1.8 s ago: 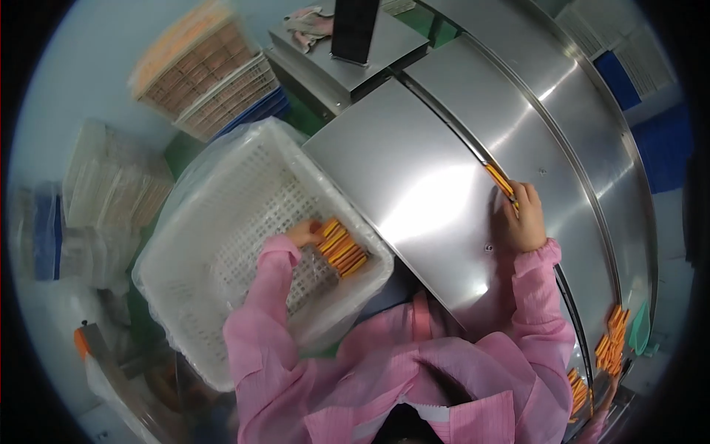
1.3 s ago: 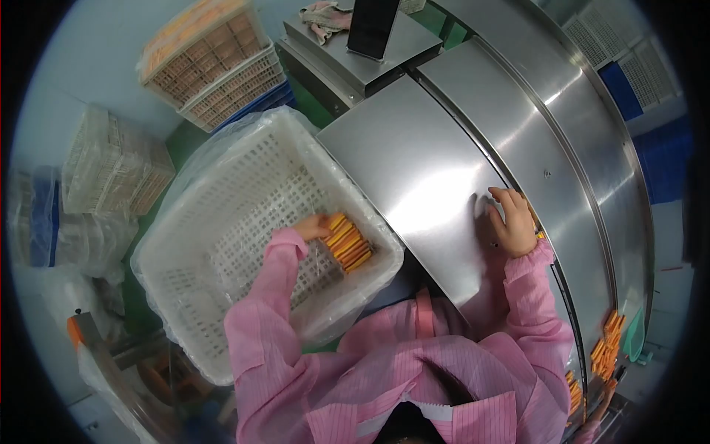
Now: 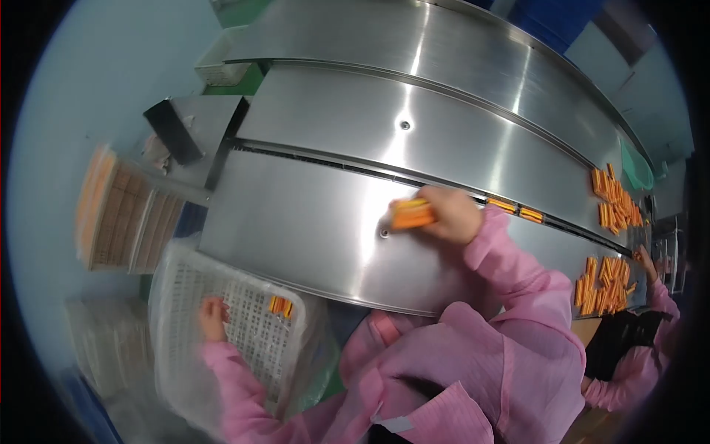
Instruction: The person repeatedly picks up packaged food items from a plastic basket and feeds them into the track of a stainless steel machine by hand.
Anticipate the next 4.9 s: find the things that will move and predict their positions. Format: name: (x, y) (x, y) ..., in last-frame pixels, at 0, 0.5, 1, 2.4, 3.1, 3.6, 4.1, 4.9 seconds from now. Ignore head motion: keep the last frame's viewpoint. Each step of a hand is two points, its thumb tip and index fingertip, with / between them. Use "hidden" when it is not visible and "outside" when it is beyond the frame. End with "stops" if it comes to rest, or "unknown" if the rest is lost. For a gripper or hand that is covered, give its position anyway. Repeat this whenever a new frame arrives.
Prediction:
bunch of orange snack packets: (412, 213) (497, 204) (510, 203) (479, 203) (542, 219) hidden hidden hidden
bunch of orange snack packets: (280, 305) (275, 309) (272, 306) (217, 330) (457, 250) (503, 198) (489, 199) (475, 197)
left hand: (215, 300)/(222, 299) (268, 305)/(268, 303) (266, 303)/(268, 299) (202, 335)/(210, 321) (328, 307)/(324, 263) (256, 312)/(254, 307) (277, 315)/(276, 310) (281, 308)/(278, 299)
right hand: (422, 221)/(422, 203) (505, 214)/(509, 200) (511, 216)/(519, 201) (460, 212)/(467, 185) (440, 262)/(438, 236) (501, 211)/(508, 196) (487, 210)/(491, 195) (473, 206)/(478, 193)

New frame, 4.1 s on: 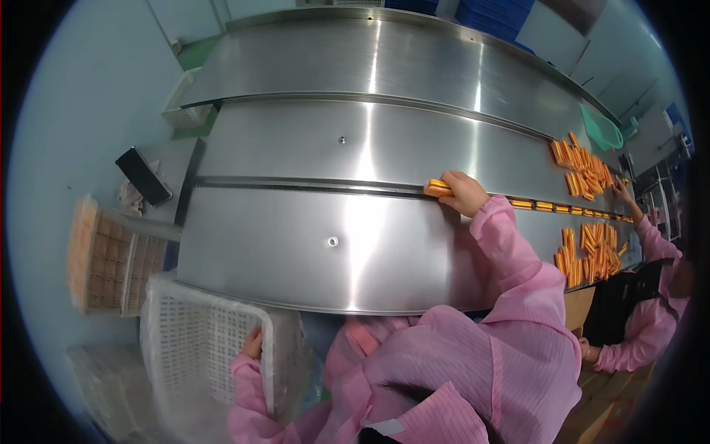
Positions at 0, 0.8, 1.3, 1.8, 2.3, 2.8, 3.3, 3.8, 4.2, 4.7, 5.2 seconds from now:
bunch of orange snack packets: (439, 189) (425, 189) (404, 190) (426, 198) (426, 198) hidden hidden hidden hidden hidden hidden
bunch of orange snack packets: hidden (260, 323) (261, 326) (206, 346) (378, 211) (439, 188) (415, 189) (387, 186) (366, 189) (385, 190) (417, 191)
bunch of orange snack packets: hidden hidden hidden (258, 325) (258, 325) (258, 327) (263, 325) (264, 327) (260, 327) (263, 331) (229, 333)
left hand: (264, 331)/(264, 327) (268, 325)/(265, 317) (263, 321)/(264, 313) (212, 356)/(198, 334) (202, 324)/(197, 315) (258, 327)/(250, 320) (257, 324)/(248, 317) (260, 324)/(256, 321) (257, 329)/(255, 326) (262, 335)/(255, 330) (229, 333)/(229, 327)
right hand: (442, 200)/(443, 185) (427, 198)/(429, 185) (404, 198)/(408, 181) (295, 293)/(269, 272) (386, 223)/(383, 202) (446, 197)/(444, 184) (420, 199)/(418, 184) (390, 199)/(386, 176) (369, 202)/(366, 175) (372, 192)/(366, 180) (318, 259)/(303, 252)

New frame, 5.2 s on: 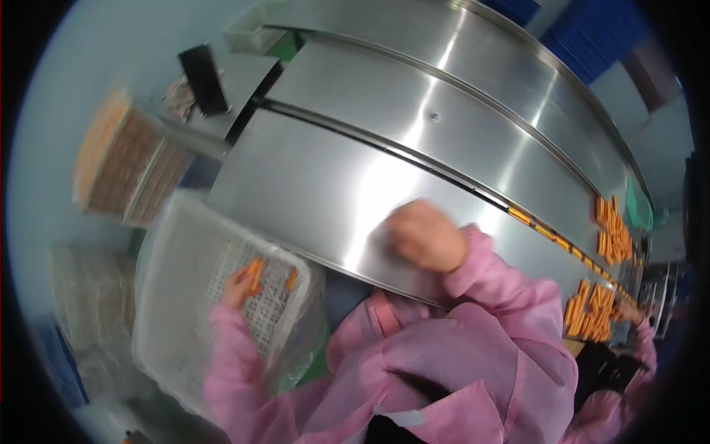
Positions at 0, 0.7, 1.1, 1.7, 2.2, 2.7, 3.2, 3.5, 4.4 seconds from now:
bunch of orange snack packets: (254, 275) (459, 195) (486, 190) (488, 190) hidden hidden hidden hidden hidden
bunch of orange snack packets: (292, 279) hidden hidden (288, 269) (213, 231) (375, 127) (417, 124) (392, 111) (353, 126)
bunch of orange snack packets: (282, 272) (282, 272) (282, 272) (282, 272) (282, 272) (302, 257) (306, 256) (305, 256) hidden
left hand: (253, 274)/(252, 266) (240, 273)/(243, 274) (293, 278)/(289, 270) (295, 270)/(294, 265) (231, 249)/(225, 227) (296, 266)/(292, 260) (307, 264)/(305, 260) (307, 262)/(303, 253) (251, 258)/(218, 201)
right hand: (401, 242)/(391, 230) (464, 205)/(464, 191) (494, 190)/(497, 183) (487, 177)/(486, 170) (257, 227)/(230, 212) (378, 145)/(387, 126) (417, 135)/(426, 122) (393, 124)/(408, 116) (259, 251)/(225, 231)

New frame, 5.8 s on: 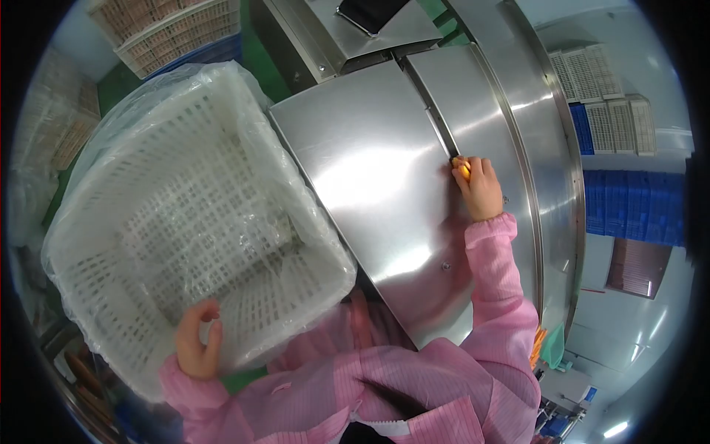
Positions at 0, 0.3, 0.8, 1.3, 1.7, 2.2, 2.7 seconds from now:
bunch of orange snack packets: (464, 170) (469, 170) (492, 222) (488, 221) (524, 289) stops
left hand: (216, 325)/(213, 305) (214, 323)/(211, 303) (215, 326)/(206, 308) (248, 355)/(224, 332) (246, 340)/(232, 321) (246, 336)/(233, 320) (237, 324)/(228, 308)
right hand: (457, 171)/(466, 163) (460, 170)/(471, 166) (474, 210)/(486, 205) (471, 207)/(485, 198) (424, 341)/(433, 330) (408, 333)/(413, 335) (400, 325)/(406, 328)

